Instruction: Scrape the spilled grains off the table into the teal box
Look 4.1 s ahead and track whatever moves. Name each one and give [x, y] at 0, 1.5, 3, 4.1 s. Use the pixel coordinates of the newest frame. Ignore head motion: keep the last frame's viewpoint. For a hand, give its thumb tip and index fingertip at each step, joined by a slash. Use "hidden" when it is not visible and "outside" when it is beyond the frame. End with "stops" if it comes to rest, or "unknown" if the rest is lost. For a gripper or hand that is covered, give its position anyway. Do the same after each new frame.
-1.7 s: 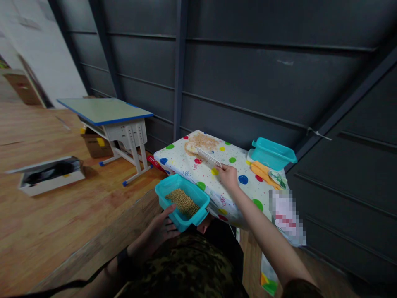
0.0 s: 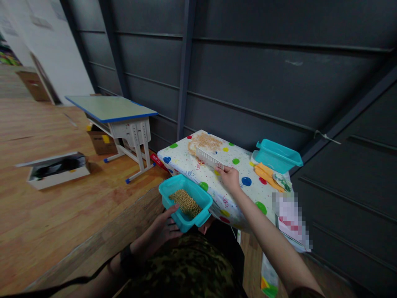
white slotted plastic scraper: [208, 160] [204, 164] [211, 188] [210, 176]
right hand: [216, 167]/[214, 172] [211, 171]/[216, 180] [221, 199]/[218, 196] [217, 183]/[215, 185]

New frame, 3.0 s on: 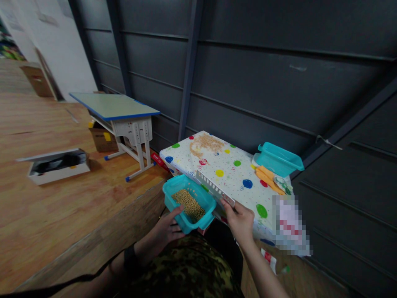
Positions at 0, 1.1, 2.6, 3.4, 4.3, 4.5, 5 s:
white slotted plastic scraper: [213, 189] [212, 177] [216, 176] [213, 164] [220, 151] [221, 152] [215, 153]
right hand: [223, 200]/[220, 197] [219, 184]/[217, 186] [222, 186]/[223, 196] [217, 171]/[218, 171] [225, 154]/[227, 154] [227, 156]/[229, 155] [221, 157]/[224, 156]

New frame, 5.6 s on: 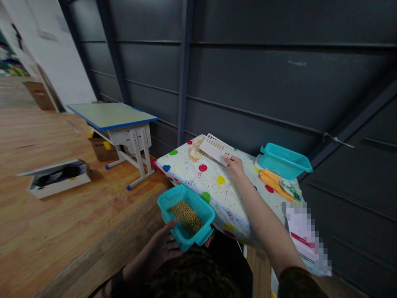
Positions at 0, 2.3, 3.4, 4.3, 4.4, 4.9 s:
white slotted plastic scraper: [216, 150] [201, 162] [201, 164] [204, 164] [204, 165] [206, 171]
left hand: [177, 220]/[181, 227] [179, 220]/[182, 228] [177, 222]/[182, 227] [180, 219]/[182, 221] stops
right hand: [221, 155]/[223, 156] [207, 166]/[212, 168] [209, 168]/[218, 169] [211, 174]/[217, 174] [211, 175]/[219, 178] [215, 181]/[214, 183]

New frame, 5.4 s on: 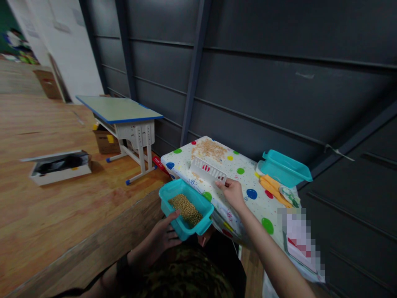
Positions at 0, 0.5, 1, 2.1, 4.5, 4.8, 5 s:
white slotted plastic scraper: [208, 172] [209, 175] [213, 177] [214, 185] [219, 176] [216, 172] [215, 174]
right hand: [216, 181]/[216, 186] [218, 183]/[218, 190] [222, 187]/[221, 193] [224, 194]/[222, 199] [227, 187]/[225, 188] [224, 180]/[224, 181] [223, 179]/[227, 183]

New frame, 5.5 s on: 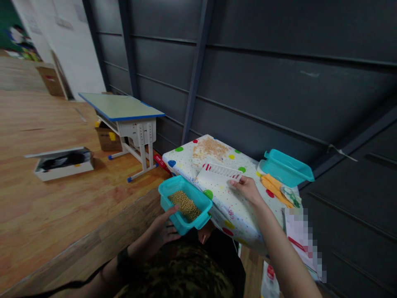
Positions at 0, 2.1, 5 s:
white slotted plastic scraper: [219, 176] [226, 173] [205, 165]
right hand: [228, 181]/[233, 185] [230, 182]/[231, 181] [212, 173]/[213, 174]

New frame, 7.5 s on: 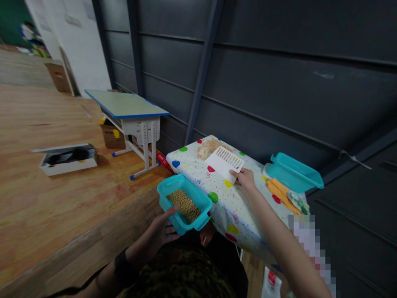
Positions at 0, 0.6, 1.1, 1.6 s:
white slotted plastic scraper: [224, 163] [234, 157] [212, 156] [229, 156]
right hand: [229, 171]/[231, 169] [235, 162]/[238, 161] [215, 164]/[219, 163] [232, 161]/[235, 159]

